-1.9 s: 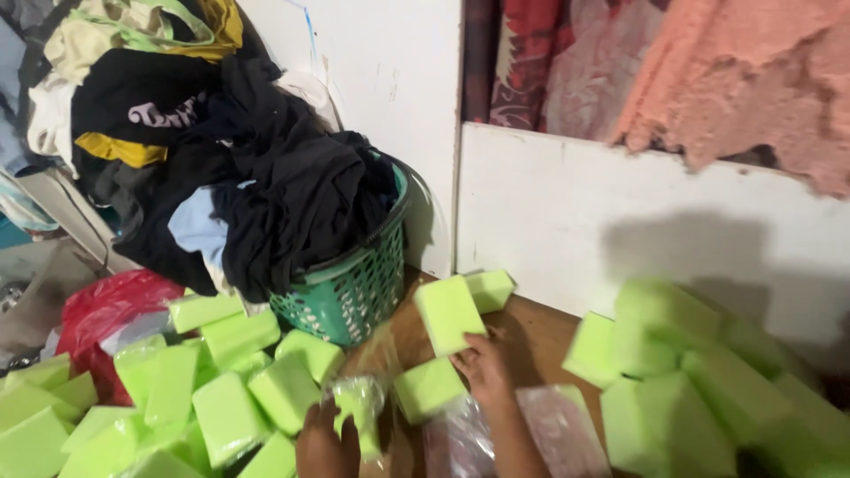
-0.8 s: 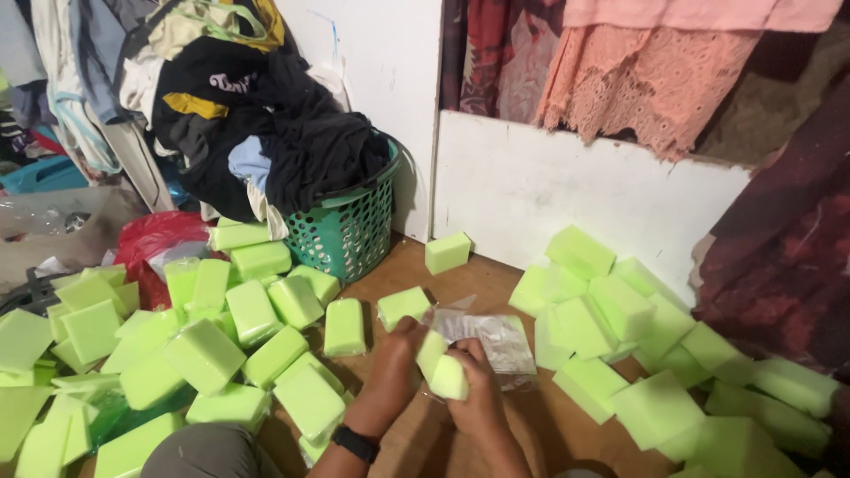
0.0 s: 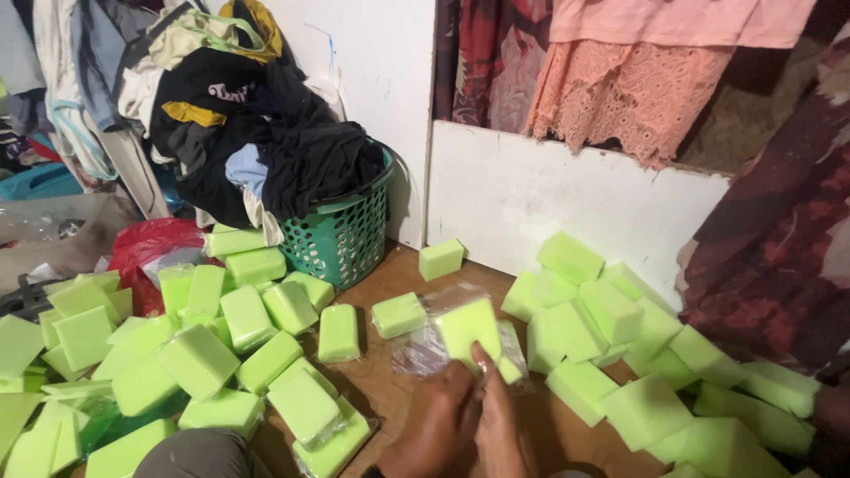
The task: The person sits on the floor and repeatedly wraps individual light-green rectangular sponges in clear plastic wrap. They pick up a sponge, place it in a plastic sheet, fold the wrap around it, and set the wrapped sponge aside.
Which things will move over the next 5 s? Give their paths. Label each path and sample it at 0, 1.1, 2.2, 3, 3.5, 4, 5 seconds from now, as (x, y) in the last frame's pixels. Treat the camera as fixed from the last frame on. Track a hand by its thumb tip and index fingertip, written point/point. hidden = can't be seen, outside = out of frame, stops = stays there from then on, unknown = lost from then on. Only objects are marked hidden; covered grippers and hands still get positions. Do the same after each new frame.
light-green sponge: (470, 331) (461, 366) (432, 421) (439, 388) (462, 329) (453, 341) (431, 438)
clear plastic bag: (467, 325) (478, 372) (445, 401) (443, 372) (459, 339) (452, 352) (433, 427)
left hand: (477, 392)/(471, 390) (418, 346)/(445, 356) (431, 416)/(432, 364) (420, 326)/(420, 328) (403, 360)/(403, 362) (401, 358)/(404, 359) (446, 385)/(439, 384)
right hand: (477, 354)/(470, 359) (504, 378)/(498, 356) (477, 368)/(478, 368) (481, 337)/(482, 342) (496, 377)/(490, 387) (504, 375)/(497, 377) (454, 372)/(454, 371)

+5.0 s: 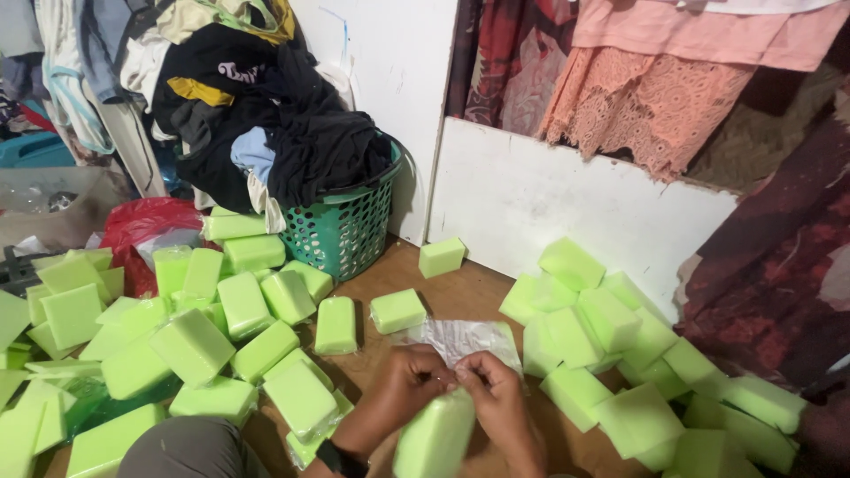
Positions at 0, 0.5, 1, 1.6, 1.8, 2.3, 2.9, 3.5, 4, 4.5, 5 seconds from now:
light-green sponge: (434, 436) (453, 359) (433, 336) (448, 347) (447, 424) (442, 437) (421, 415) (352, 351) (324, 288) stops
clear plastic bag: (437, 425) (451, 361) (437, 341) (448, 349) (447, 419) (444, 428) (424, 409) (351, 349) (324, 288) stops
clear plastic bag: hidden hidden hidden hidden hidden hidden hidden hidden (438, 347) (434, 363) (438, 378)
left hand: (452, 384)/(446, 383) (433, 363)/(435, 360) (451, 380)/(452, 386) (446, 367)/(451, 364) (450, 378)/(448, 374) (454, 371)/(456, 368) (439, 370)/(440, 374) (326, 314)/(329, 324) (352, 316)/(343, 305) (370, 344)/(365, 334) (411, 391)/(421, 342)
right hand: (459, 371)/(459, 370) (451, 372)/(453, 361) (471, 358)/(468, 354) (457, 370)/(452, 368) (462, 371)/(463, 367) (463, 362)/(462, 368) (446, 379)/(452, 374) (460, 385)/(461, 383) (455, 338)/(449, 336) (448, 359)/(445, 356) (458, 382)/(460, 374)

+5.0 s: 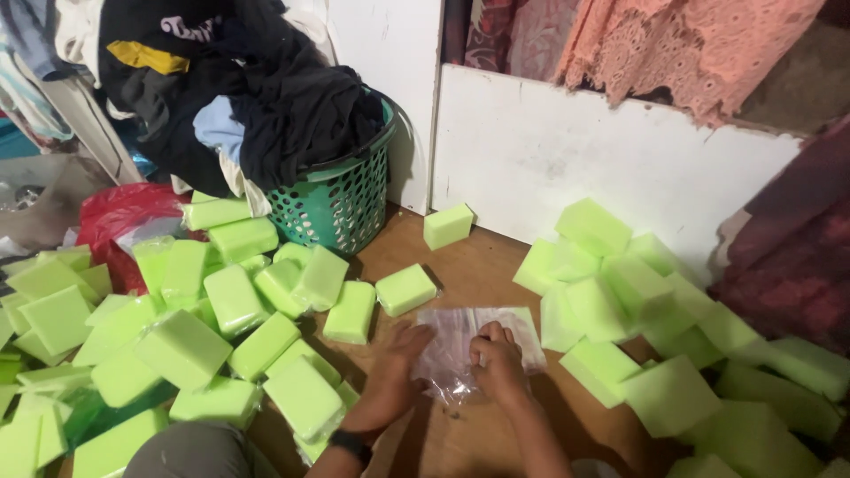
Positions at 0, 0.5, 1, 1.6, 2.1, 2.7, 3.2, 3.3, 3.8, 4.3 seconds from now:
light-green sponge: (448, 226) (448, 226) (448, 226) (448, 226) (448, 226) (463, 240) (435, 333) (444, 351) (472, 369) (475, 350)
clear plastic bag: (454, 369) (484, 389) (480, 387) (453, 364) (387, 326) (368, 315) (393, 291) (411, 294) (443, 330) (471, 336)
left hand: (425, 389)/(432, 335) (441, 369)/(437, 365) (436, 360)/(431, 373) (427, 358)/(414, 349) (365, 338)/(363, 329) (361, 325)/(354, 314) (378, 304)/(381, 293) (396, 313)/(396, 301) (435, 370)/(444, 347) (488, 402)/(501, 376)
right hand: (477, 368)/(479, 362) (518, 368)/(529, 363) (517, 367)/(528, 347) (479, 346)/(475, 351) (434, 268)/(437, 264) (453, 247)/(466, 249) (472, 318)/(467, 297) (454, 354)/(451, 324) (469, 393)/(481, 354) (502, 356)/(487, 354)

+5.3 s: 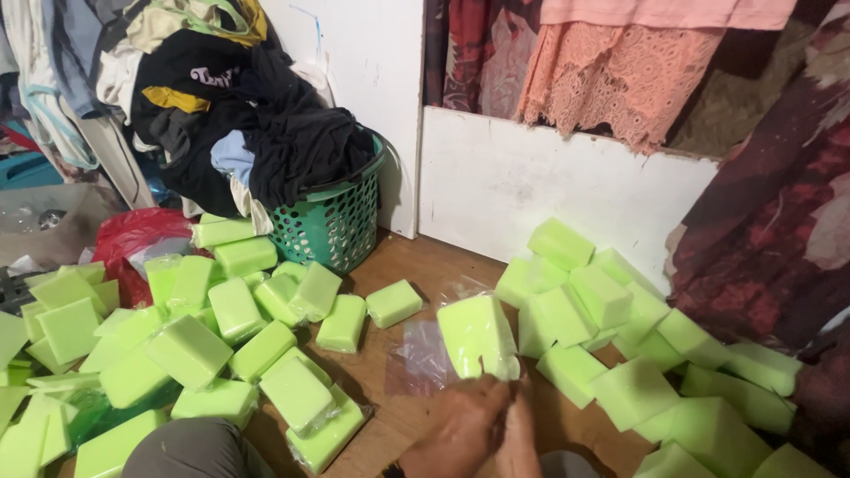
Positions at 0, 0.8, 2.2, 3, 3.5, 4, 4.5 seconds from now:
light-green sponge: (475, 337) (442, 350) (416, 375) (437, 414) (429, 428) (435, 415) (459, 301)
clear plastic bag: (474, 332) (442, 349) (448, 367) (440, 400) (435, 405) (438, 391) (456, 319)
left hand: (498, 415)/(507, 397) (502, 414)/(508, 404) (405, 360)/(403, 339) (444, 369)/(440, 366) (417, 341)/(415, 344) (398, 320)/(399, 320) (396, 324)/(403, 324)
right hand: (508, 374)/(495, 361) (476, 409)/(465, 375) (515, 393)/(506, 376) (452, 372)/(457, 373) (474, 350)/(473, 352) (486, 345)/(483, 347) (488, 346)/(481, 350)

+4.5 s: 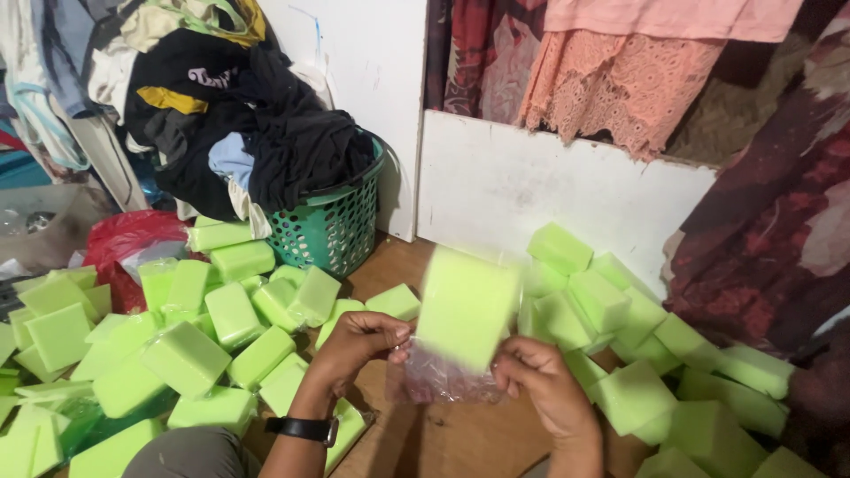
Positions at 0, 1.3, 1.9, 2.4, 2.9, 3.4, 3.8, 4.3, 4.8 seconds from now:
light-green sponge: (466, 307) (425, 381) (442, 327) (428, 318) (427, 325) (433, 404) (431, 401) (426, 407) (414, 371)
clear plastic bag: (462, 325) (430, 373) (439, 333) (433, 325) (427, 328) (433, 400) (434, 392) (427, 398) (414, 367)
left hand: (403, 331)/(409, 330) (438, 359)/(437, 357) (426, 333)/(422, 334) (438, 350)/(445, 360) (426, 341)/(433, 337) (442, 355)/(439, 345) (442, 348)/(445, 340) (427, 348)/(429, 348) (401, 333)/(400, 339)
right hand: (495, 352)/(488, 356) (446, 352)/(449, 350) (436, 355)/(437, 347) (463, 331)/(462, 324) (441, 349)/(438, 345) (445, 347)/(454, 342) (452, 336)/(449, 343) (436, 350)/(440, 344) (432, 353)/(435, 352)

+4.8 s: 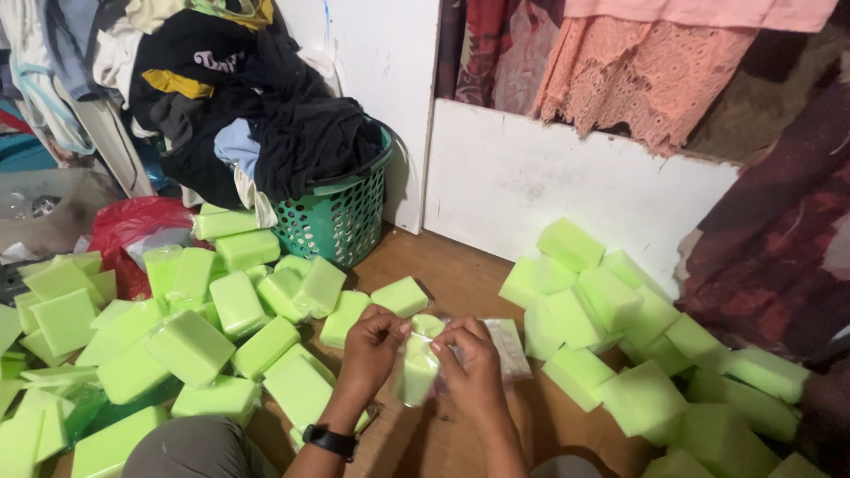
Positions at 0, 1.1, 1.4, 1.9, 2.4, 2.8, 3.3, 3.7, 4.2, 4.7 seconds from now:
light-green sponge: (420, 362) (289, 256) stops
light-green sponge: (610, 297) (610, 297) (610, 297) (610, 297) (610, 297) (610, 297) (610, 297) (610, 297) (610, 297) (541, 302)
clear plastic bag: (420, 358) (289, 256) stops
clear plastic bag: hidden (419, 359) (430, 391) (438, 407) (466, 399) (443, 416) (443, 410) (444, 377) (418, 346) (414, 347)
left hand: (408, 325)/(406, 331) (336, 319)/(327, 309) (373, 338)/(363, 322) (419, 368)/(417, 371) (402, 345)/(383, 317) (444, 366)/(439, 371) (447, 352)/(428, 353) (417, 331)/(435, 333) (400, 340)/(387, 337) (389, 332)/(379, 324)
right hand: (439, 347)/(443, 345) (421, 353)/(418, 353) (430, 362)/(429, 357) (454, 358)/(460, 348) (499, 345)/(504, 314) (480, 358)/(489, 315) (445, 342)/(445, 345) (479, 320)/(477, 324) (603, 310)/(612, 340) (547, 311)/(583, 309)

